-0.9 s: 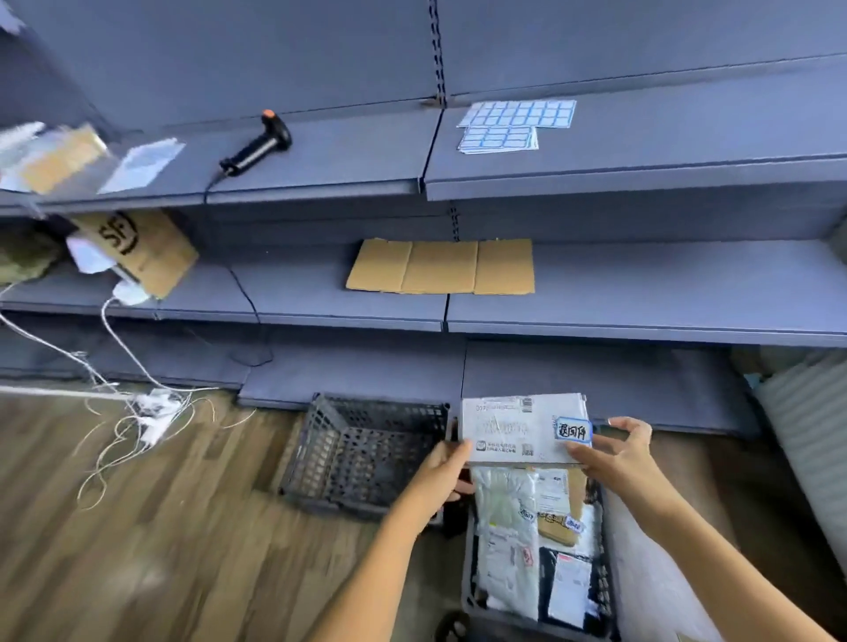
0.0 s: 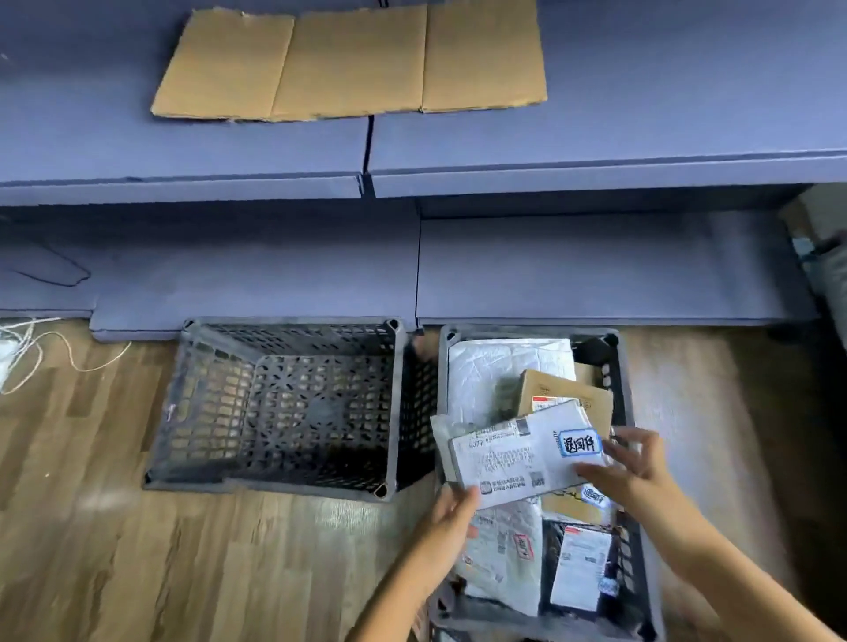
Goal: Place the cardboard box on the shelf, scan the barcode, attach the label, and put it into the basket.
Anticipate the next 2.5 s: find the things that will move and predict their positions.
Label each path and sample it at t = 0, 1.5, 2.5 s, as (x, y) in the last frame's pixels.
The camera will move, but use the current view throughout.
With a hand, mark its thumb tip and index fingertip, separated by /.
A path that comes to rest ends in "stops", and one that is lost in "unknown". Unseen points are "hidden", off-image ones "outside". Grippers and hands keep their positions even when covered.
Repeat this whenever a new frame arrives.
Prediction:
small white cardboard box with blue-edged label: (527, 454) (482, 383) (470, 386)
left hand: (483, 479)/(485, 489) (480, 423)/(450, 402) (524, 510)/(510, 461)
right hand: (576, 467)/(602, 434) (501, 456)/(507, 422) (557, 486)/(558, 453)

